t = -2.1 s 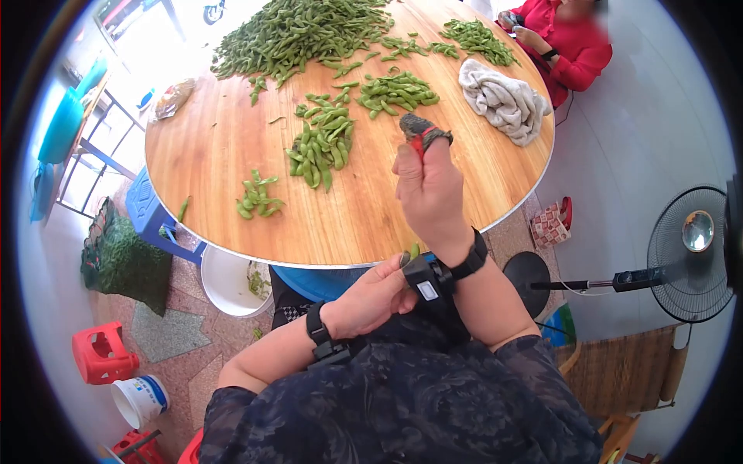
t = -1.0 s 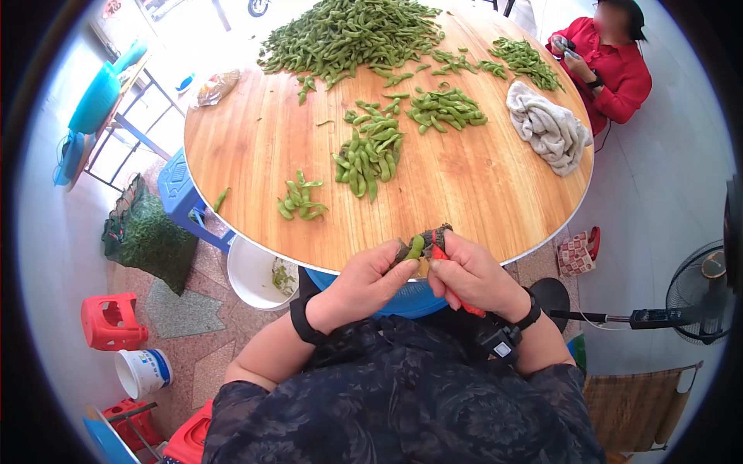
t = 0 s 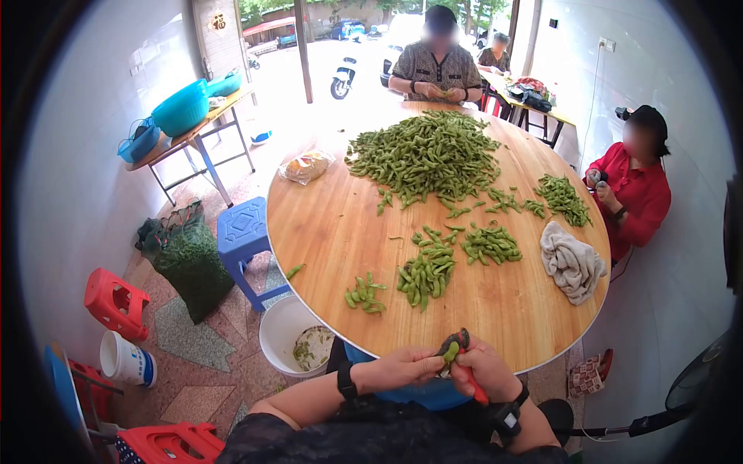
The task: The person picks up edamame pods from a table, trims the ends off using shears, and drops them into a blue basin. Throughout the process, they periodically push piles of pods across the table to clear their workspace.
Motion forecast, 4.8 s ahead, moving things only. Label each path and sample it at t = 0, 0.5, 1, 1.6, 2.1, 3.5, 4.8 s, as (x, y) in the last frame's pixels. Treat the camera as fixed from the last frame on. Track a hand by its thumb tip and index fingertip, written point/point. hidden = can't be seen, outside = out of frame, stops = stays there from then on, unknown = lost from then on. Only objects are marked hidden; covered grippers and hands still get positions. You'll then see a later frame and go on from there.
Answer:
red-handled shears: (464, 362) (453, 345) (456, 335) (456, 329) (455, 320) hidden (461, 329)
green edamame pod: (450, 351) (447, 351) (444, 350) (442, 336) (436, 327) (370, 303) hidden
small pile of edamame pods: (428, 269) (428, 269) (428, 269) (428, 269) (428, 269) (428, 253) (432, 269)
left hand: (440, 360)/(431, 376) (449, 347)/(429, 356) (442, 340)/(441, 352) (441, 332)/(440, 336) (427, 327)/(433, 320) (358, 313)/(361, 315) (439, 333)/(445, 333)
right hand: (459, 357)/(451, 357) (447, 354)/(452, 350) (451, 342)/(445, 339) (450, 332)/(447, 327) (452, 326)/(450, 311) (411, 276)/(414, 268) (447, 326)/(442, 321)

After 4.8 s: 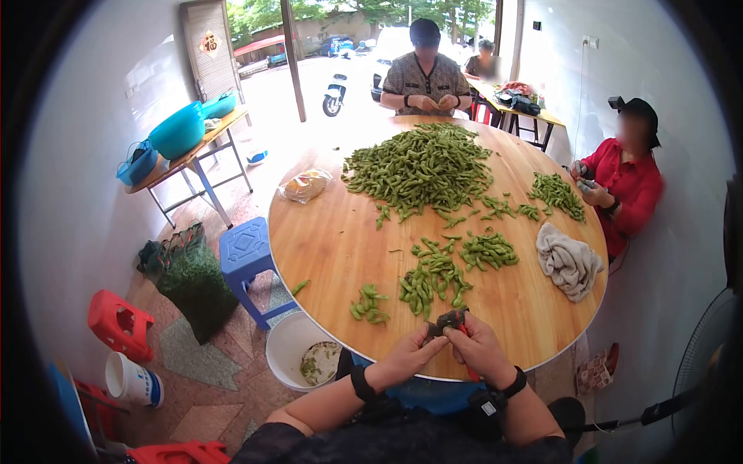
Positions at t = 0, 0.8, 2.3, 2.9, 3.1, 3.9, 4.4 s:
red-handled shears: (462, 332) (467, 329) (461, 336) (452, 307) (454, 315) (465, 346) (462, 350)
green edamame pod: hidden (433, 330) (447, 340) (391, 317) hidden hidden hidden
green edamame pod: hidden hidden hidden hidden hidden (450, 361) (444, 342)
left hand: (442, 338)/(448, 338) (431, 334)/(430, 340) (436, 346)/(426, 348) (397, 320)/(399, 332) (365, 303)/(375, 310) (441, 352)/(438, 369) (435, 348)/(435, 361)
right hand: (448, 330)/(444, 326) (461, 336)/(461, 320) (457, 342)/(456, 334) (441, 312)/(449, 310) (457, 298)/(467, 291) (460, 359)/(466, 345) (460, 352)/(459, 356)

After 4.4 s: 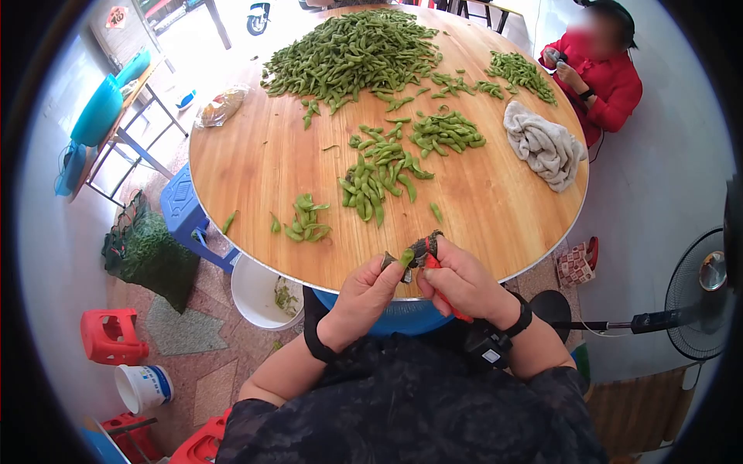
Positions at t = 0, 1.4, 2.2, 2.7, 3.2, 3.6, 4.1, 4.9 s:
red-handled shears: (432, 266) (439, 279) (431, 287) (425, 286) (435, 284) (437, 278) (430, 263) (438, 274)
green edamame pod: (406, 258) (417, 277) (416, 282) (414, 280) (417, 281) (417, 275) (409, 290) (410, 272)
left hand: (397, 266)/(400, 283) (405, 287)/(411, 297) (407, 288)/(400, 299) (403, 286)/(397, 297) (401, 283)/(402, 304) (420, 294)/(405, 298) (414, 262)/(417, 292) (407, 270)/(413, 297)
right hand: (429, 270)/(430, 274) (438, 289)/(419, 280) (427, 295)/(416, 284) (425, 292)/(416, 285) (425, 288)/(412, 286) (429, 280)/(433, 273) (424, 274)/(429, 279) (427, 278)/(440, 272)

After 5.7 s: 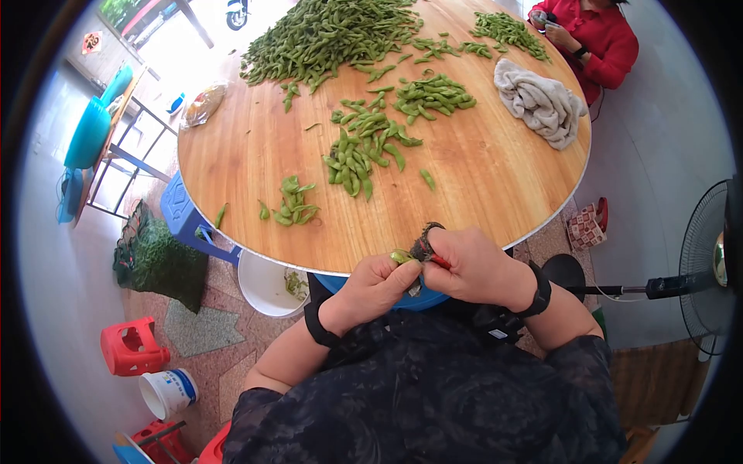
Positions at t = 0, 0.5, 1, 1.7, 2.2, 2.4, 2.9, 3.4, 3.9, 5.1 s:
green edamame pod: (401, 258) (410, 265) (406, 268) (409, 276) (419, 283) (418, 281) (429, 271) (423, 272) (411, 259) (410, 252)
left hand: (414, 265)/(411, 291) (410, 271)/(409, 296) (409, 275)/(401, 301) (419, 286)/(411, 306) (400, 266)/(401, 258) (395, 271)/(404, 260) (397, 295)/(411, 276) (390, 292)/(400, 279) (380, 284)/(403, 272) (403, 258)/(415, 270)
right hand: (426, 267)/(438, 258) (428, 265)/(432, 273) (428, 280)/(444, 268) (418, 284)/(436, 273) (424, 282)/(429, 284) (424, 279)/(428, 279) (435, 268)/(435, 270) (430, 272)/(435, 274) (417, 260)/(429, 256) (417, 255)/(434, 248)

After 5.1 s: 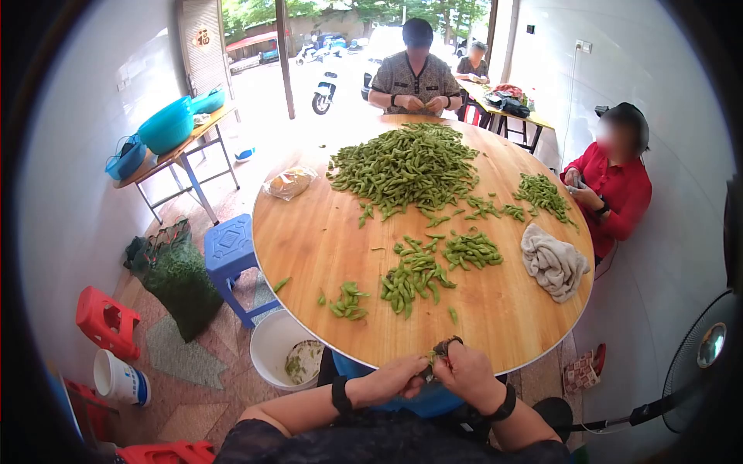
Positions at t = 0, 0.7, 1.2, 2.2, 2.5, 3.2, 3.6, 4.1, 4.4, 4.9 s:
red-handled shears: (447, 361) (450, 366) (451, 364) (423, 331) (439, 288) (467, 320) (454, 344) (446, 361) (443, 365) (443, 367)
green edamame pod: (431, 360) (424, 362) (412, 361) (396, 335) hidden hidden hidden hidden hidden hidden
green edamame pod: (453, 314) (453, 314) (453, 314) (453, 314) (450, 319) (444, 331) (422, 348) (432, 356) (424, 354) (428, 362)
left hand: (424, 362)/(430, 373) (428, 366)/(427, 383) (408, 366)/(417, 370) (404, 387)/(416, 380) (394, 383)/(409, 366) (397, 383)/(406, 388) (416, 354)/(423, 353) (420, 363)/(421, 366) (415, 362)/(412, 371) (418, 366)/(415, 375)
right hand: (436, 362)/(448, 360) (434, 363)/(433, 367) (433, 363)/(438, 358) (409, 334)/(416, 333) (432, 291)/(443, 291) (447, 321)/(452, 323) (433, 344)/(434, 340) (441, 359)/(434, 362) (438, 364)/(430, 366) (437, 365)/(429, 368)

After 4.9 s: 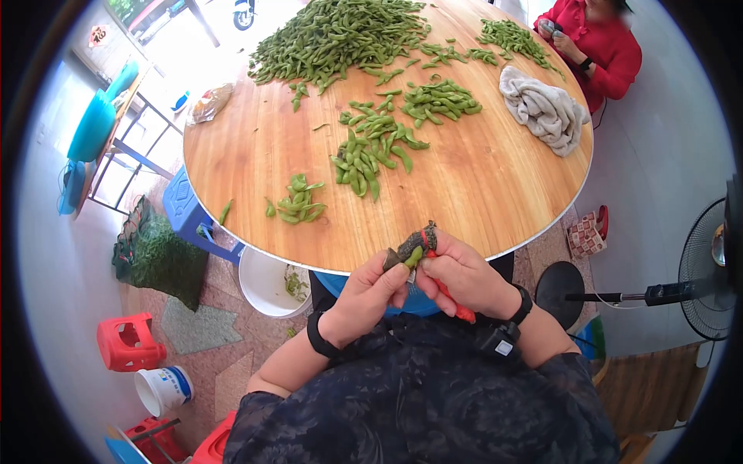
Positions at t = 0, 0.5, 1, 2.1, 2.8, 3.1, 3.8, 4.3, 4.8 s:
red-handled shears: (434, 262) (433, 266) (431, 269) hidden (443, 207) (451, 221) (431, 255) (434, 259) (425, 259)
green edamame pod: (413, 256) (405, 274) (411, 271) hidden hidden hidden hidden hidden hidden
green edamame pod: hidden hidden hidden hidden (407, 214) (406, 228) (413, 255) (416, 264) (416, 278)
left hand: (401, 266)/(402, 278) (417, 278)/(403, 288) (407, 270)/(413, 288) (391, 285)/(395, 266) (395, 226)/(411, 226) (402, 245)/(405, 265) (405, 271)/(391, 276) (408, 281)/(405, 298) (413, 266)/(413, 289)
right hand: (426, 260)/(415, 267) (417, 279)/(423, 270) (426, 274)/(435, 264) (344, 172)/(349, 164) (415, 208)/(410, 183) (438, 220)/(434, 228) (436, 262)/(418, 257) (426, 264)/(414, 269) (424, 272)/(429, 266)

